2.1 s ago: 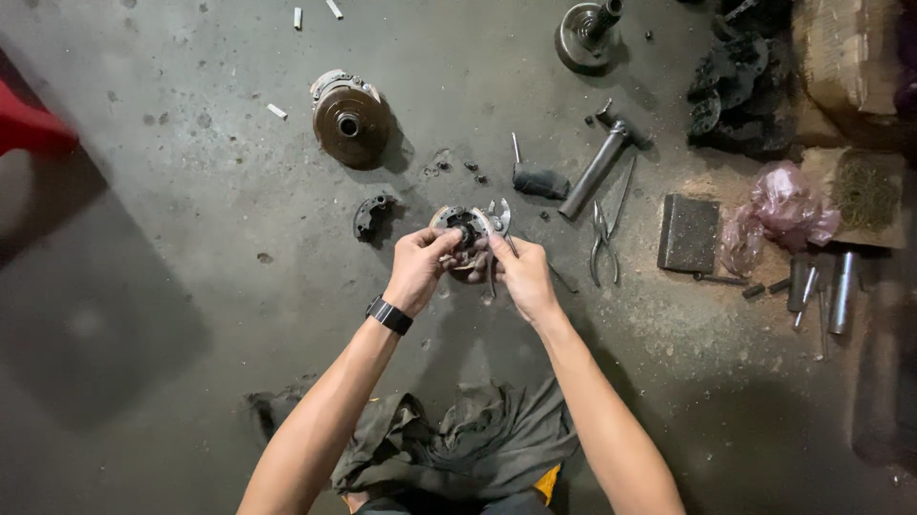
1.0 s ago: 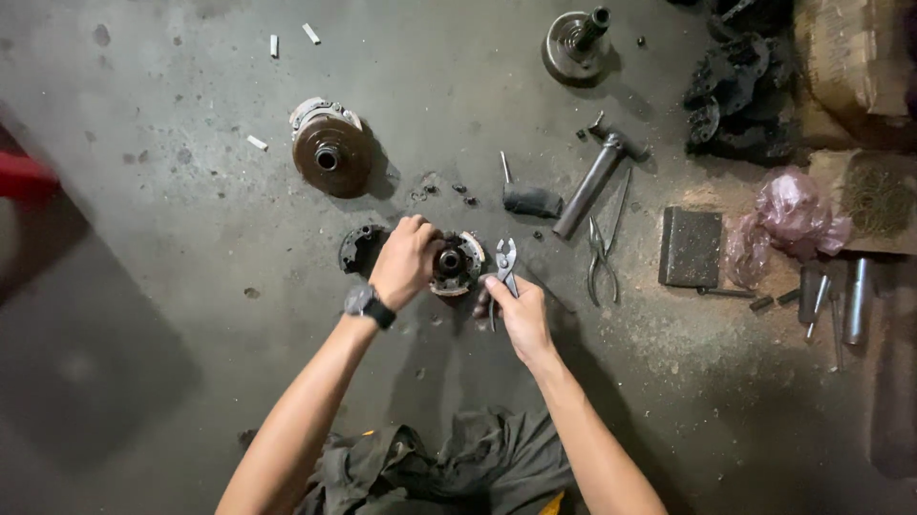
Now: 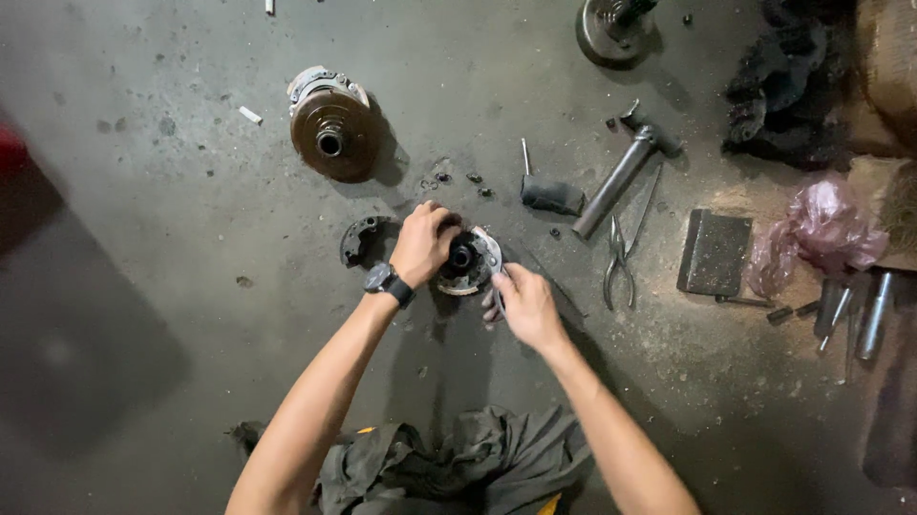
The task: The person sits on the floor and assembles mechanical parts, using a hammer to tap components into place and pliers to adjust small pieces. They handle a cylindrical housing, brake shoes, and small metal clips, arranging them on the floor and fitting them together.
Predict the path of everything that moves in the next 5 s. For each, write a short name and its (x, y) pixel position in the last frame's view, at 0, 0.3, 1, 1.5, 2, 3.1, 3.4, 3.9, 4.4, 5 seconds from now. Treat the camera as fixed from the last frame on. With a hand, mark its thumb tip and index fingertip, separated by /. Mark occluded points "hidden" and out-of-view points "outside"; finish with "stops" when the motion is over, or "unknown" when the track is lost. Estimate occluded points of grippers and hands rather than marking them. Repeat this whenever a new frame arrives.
silver slip-joint pliers: (497, 273) (495, 262) (497, 260) (495, 260) (497, 258) (476, 223) (533, 191) (521, 224) (498, 224) (478, 237)
left hand: (454, 231)/(457, 222) (457, 244)/(457, 228) (464, 253)/(462, 237) (465, 254)/(463, 240) (465, 253)/(463, 239) (483, 291)/(450, 223) (419, 202)/(425, 188) (421, 172)/(423, 168) (433, 157)/(427, 153) (451, 222)/(451, 214)
right hand: (496, 275)/(491, 284) (499, 251)/(493, 271) (491, 244)/(504, 264) (491, 247)/(506, 265) (497, 246)/(512, 255) (475, 223)/(489, 232) (523, 206)/(531, 193) (496, 238)/(489, 238) (488, 238)/(480, 240) (480, 254)/(489, 269)

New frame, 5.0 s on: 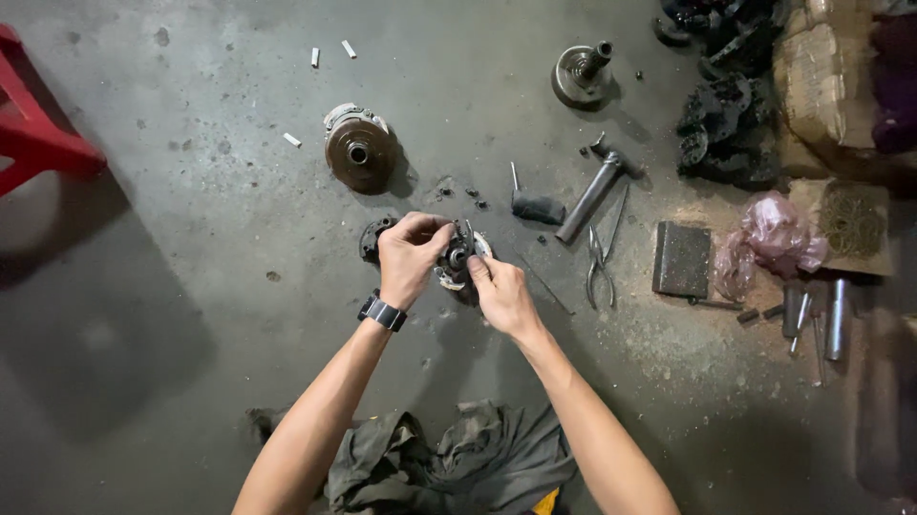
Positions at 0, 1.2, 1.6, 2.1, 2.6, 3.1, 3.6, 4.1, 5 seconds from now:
silver slip-joint pliers: (470, 246) (489, 275) (507, 263) (527, 260) (514, 255) (492, 274) (495, 272) (498, 270) (493, 281)
left hand: (447, 228)/(447, 223) (455, 250)/(454, 242) (438, 278)/(432, 269) (463, 235)/(458, 233) (466, 243)/(461, 241) (463, 260)/(463, 245) stops
right hand: (471, 258)/(480, 277) (488, 281)/(488, 292) (503, 270)/(494, 277) (521, 264)/(509, 272) (512, 260)/(502, 270) (495, 260)/(491, 279) (491, 255)/(497, 274) (492, 258)/(501, 274) (488, 269)/(496, 287)

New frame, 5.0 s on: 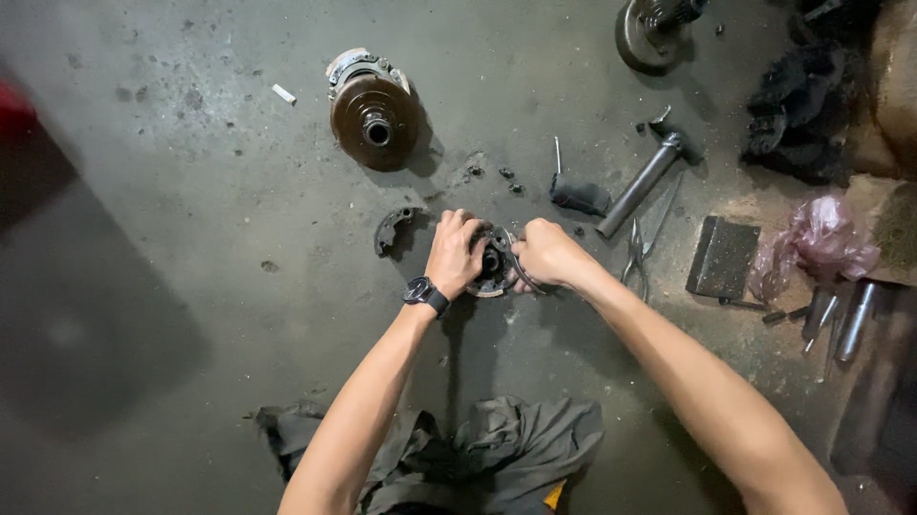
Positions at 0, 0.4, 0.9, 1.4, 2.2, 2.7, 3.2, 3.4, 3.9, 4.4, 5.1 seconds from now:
silver slip-joint pliers: (514, 262) (516, 249) (516, 248) (517, 241) (607, 201) (525, 211) (504, 229) (509, 233) (519, 232) (517, 230) (535, 226)
round clutch plate with shoes: (489, 262) (487, 262) (487, 262) (496, 268) (513, 252) (513, 252) (516, 265) (521, 275) (532, 275) (526, 260) (510, 252)
left hand: (484, 240)/(486, 225) (480, 241)/(482, 225) (481, 242)/(482, 225) (488, 250)/(480, 217) (444, 167)/(442, 164) (474, 169)/(475, 149) (481, 202)/(480, 198) (495, 218)/(488, 212) (512, 228)/(506, 218) (512, 230)/(505, 221) (485, 210)/(489, 210)
right hand: (511, 249)/(516, 268) (509, 231)/(520, 252) (517, 236)/(526, 249) (514, 233)/(526, 256) (574, 199)/(563, 202) (517, 221)/(513, 229) (505, 240)/(501, 248) (508, 246)/(507, 256) (524, 243)/(515, 244) (518, 241)/(509, 240) (522, 232)/(513, 237)

